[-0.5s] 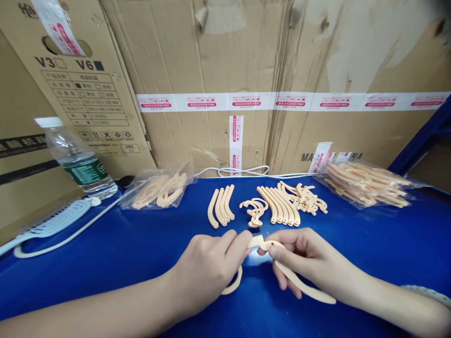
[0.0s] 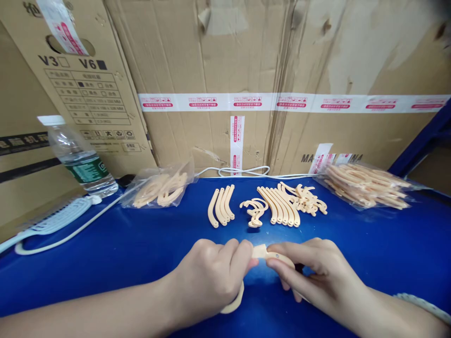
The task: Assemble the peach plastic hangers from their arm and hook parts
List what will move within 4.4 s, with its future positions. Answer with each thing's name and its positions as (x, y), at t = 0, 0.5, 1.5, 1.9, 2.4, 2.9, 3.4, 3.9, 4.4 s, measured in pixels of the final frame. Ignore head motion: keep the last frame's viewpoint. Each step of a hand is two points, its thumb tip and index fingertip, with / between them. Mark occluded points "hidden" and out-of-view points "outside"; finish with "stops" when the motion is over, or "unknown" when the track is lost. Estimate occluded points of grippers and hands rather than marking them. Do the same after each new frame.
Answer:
peach plastic hanger arm: (247, 255) (242, 252) (245, 250) (245, 247) (251, 245) (244, 263) (233, 266) (206, 218) (207, 204)
peach plastic hanger hook: (238, 298) (237, 305) (267, 236) (261, 226) (284, 227) (289, 243) (283, 240) (287, 244) (285, 239)
small peach hanger end piece: (286, 264) (291, 262) (305, 193) hidden hidden hidden hidden hidden hidden
left hand: (255, 260)/(244, 261) (249, 244)/(243, 262) (243, 224)/(240, 219) (242, 222)/(240, 216) (240, 234)/(237, 204) (259, 277)/(259, 286) (258, 281)/(254, 293) (226, 235)/(231, 233) (202, 225)/(208, 228)
right hand: (268, 266)/(270, 279) (269, 254)/(268, 270) (316, 195)/(296, 196) (281, 284)/(261, 261) (280, 279)/(271, 267) (272, 290)/(275, 290) (272, 292)/(272, 290) (276, 250)/(278, 250) (278, 244)/(276, 244)

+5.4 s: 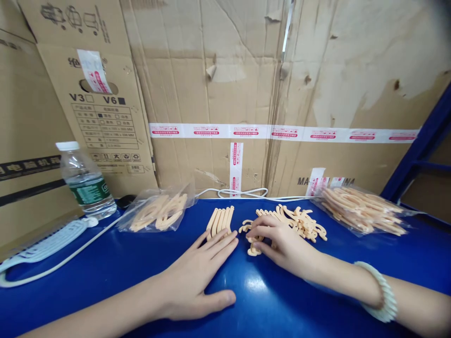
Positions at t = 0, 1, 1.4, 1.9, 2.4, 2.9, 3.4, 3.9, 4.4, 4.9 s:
peach plastic hanger hook: (252, 237) (248, 221) stops
left hand: (233, 301)/(243, 242) (233, 295)/(240, 239) (231, 289)/(241, 239) (231, 292)/(241, 239) (235, 264)/(239, 225) (223, 248)/(237, 230) (215, 243)/(222, 243) (213, 240)/(221, 240) (205, 230)/(216, 221) (209, 229)/(215, 220)
right hand: (255, 242)/(248, 242) (288, 238)/(278, 215) (310, 236)/(293, 219) (277, 284)/(264, 232) (269, 250)/(263, 215) (276, 244)/(261, 229) (277, 247)/(267, 253) stops

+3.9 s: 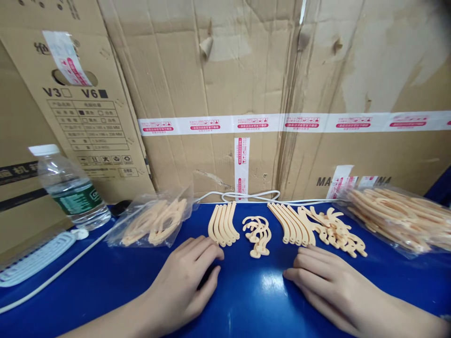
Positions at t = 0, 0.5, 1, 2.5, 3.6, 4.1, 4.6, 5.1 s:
peach plastic hanger arm: (212, 223) (212, 223) (212, 223) (212, 223) (241, 249) (223, 261) (214, 293) (216, 303)
peach plastic hanger hook: (258, 233) (258, 233) (258, 233) (255, 232) (277, 280) (288, 250) (285, 263) (280, 260)
left hand: (214, 264)/(224, 264) (205, 248)/(218, 236) (209, 247)/(217, 233) (208, 248)/(220, 240) (232, 273)/(243, 282) (241, 286)/(233, 267) (247, 302)/(233, 309) (249, 309)/(241, 316)
right hand: (303, 281)/(290, 288) (303, 282)/(285, 284) (302, 282)/(286, 285) (253, 239)/(251, 238) (274, 290)/(275, 282) (270, 290)/(278, 266) (266, 306)/(269, 305) (264, 308)/(269, 302)

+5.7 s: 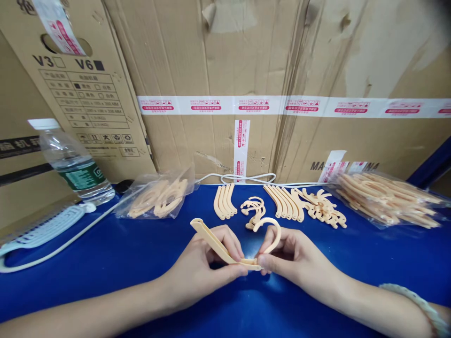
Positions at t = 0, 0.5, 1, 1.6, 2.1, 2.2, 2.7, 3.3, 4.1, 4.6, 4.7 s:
peach plastic hanger arm: (220, 249) (225, 242) (218, 236) (217, 234) (215, 233) (215, 233) (213, 232) (218, 240) (219, 245) (205, 226) (212, 234)
peach plastic hanger hook: (274, 231) (268, 230) (260, 223) (258, 217) (263, 226) (264, 227) (241, 222) (233, 234) (244, 234) (242, 212) (252, 218)
peach plastic hanger arm: (276, 200) (276, 200) (276, 200) (283, 197) (270, 195) (274, 200) (277, 225) (275, 230) (271, 237) (278, 259) (286, 265)
left hand: (248, 266)/(235, 265) (249, 266)/(239, 241) (248, 255)/(231, 237) (247, 250)/(229, 233) (248, 254)/(227, 235) (247, 253)/(225, 235) (245, 255)/(220, 235) (248, 271)/(226, 246) (251, 274)/(227, 251) (236, 244)/(216, 234) (231, 237)/(217, 232)
right hand: (253, 269)/(264, 260) (253, 265)/(258, 261) (273, 213)/(270, 214) (284, 192)/(281, 193) (277, 217)/(277, 192) (272, 225)/(269, 204) (259, 254)/(260, 236) (256, 257)/(257, 239) (251, 277)/(260, 261) (299, 262)/(300, 253) (311, 262)/(311, 258)

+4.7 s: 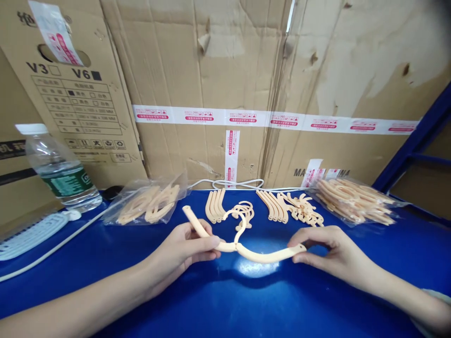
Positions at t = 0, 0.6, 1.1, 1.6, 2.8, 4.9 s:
peach plastic hanger arm: (204, 235) (219, 282) (221, 255) (222, 240) stops
peach plastic hanger hook: (242, 220) (254, 245) (251, 227) (250, 218) (245, 210) (246, 210)
peach plastic hanger arm: (269, 257) (288, 280) (280, 255) (274, 239) (273, 239) (274, 235)
left hand: (222, 237)/(209, 234) (208, 281)/(205, 276) (212, 252)/(209, 255) (208, 236)/(215, 240) (205, 236)/(207, 242) (197, 223)/(205, 225)
right hand: (292, 256)/(292, 253) (307, 269)/(308, 269) (299, 251)/(300, 257) (293, 237)/(291, 243) (291, 242)/(291, 247) (314, 231)/(308, 229)

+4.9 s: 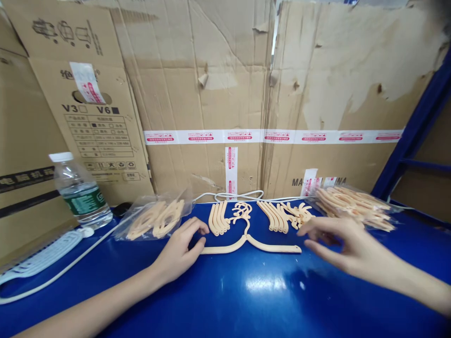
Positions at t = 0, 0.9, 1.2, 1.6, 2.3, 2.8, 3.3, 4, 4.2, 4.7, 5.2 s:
peach plastic hanger arm: (211, 219) (211, 219) (211, 219) (211, 219) (208, 221) (205, 224) (235, 244) (220, 262) (215, 265) (217, 269) (218, 269)
peach plastic hanger hook: (242, 209) (242, 209) (242, 209) (242, 209) (239, 210) (262, 188) (261, 246) (269, 248) (268, 243) (260, 242) (260, 246)
left hand: (201, 237)/(208, 237) (204, 232)/(212, 234) (201, 231)/(217, 227) (202, 233)/(218, 228) (203, 233)/(216, 234) (206, 232)/(212, 239) (234, 260)/(238, 262) (238, 277)/(227, 271) (236, 274)/(225, 273) (236, 274)/(228, 276) (237, 277)/(227, 278)
right hand: (310, 241)/(305, 239) (298, 237)/(297, 241) (299, 235)/(297, 239) (265, 209)/(262, 212) (235, 211)/(235, 208) (257, 190)/(255, 193) (274, 244)/(262, 247) (257, 267)/(258, 263) (256, 270)/(258, 269) (253, 273)/(255, 273) (247, 279)/(255, 275)

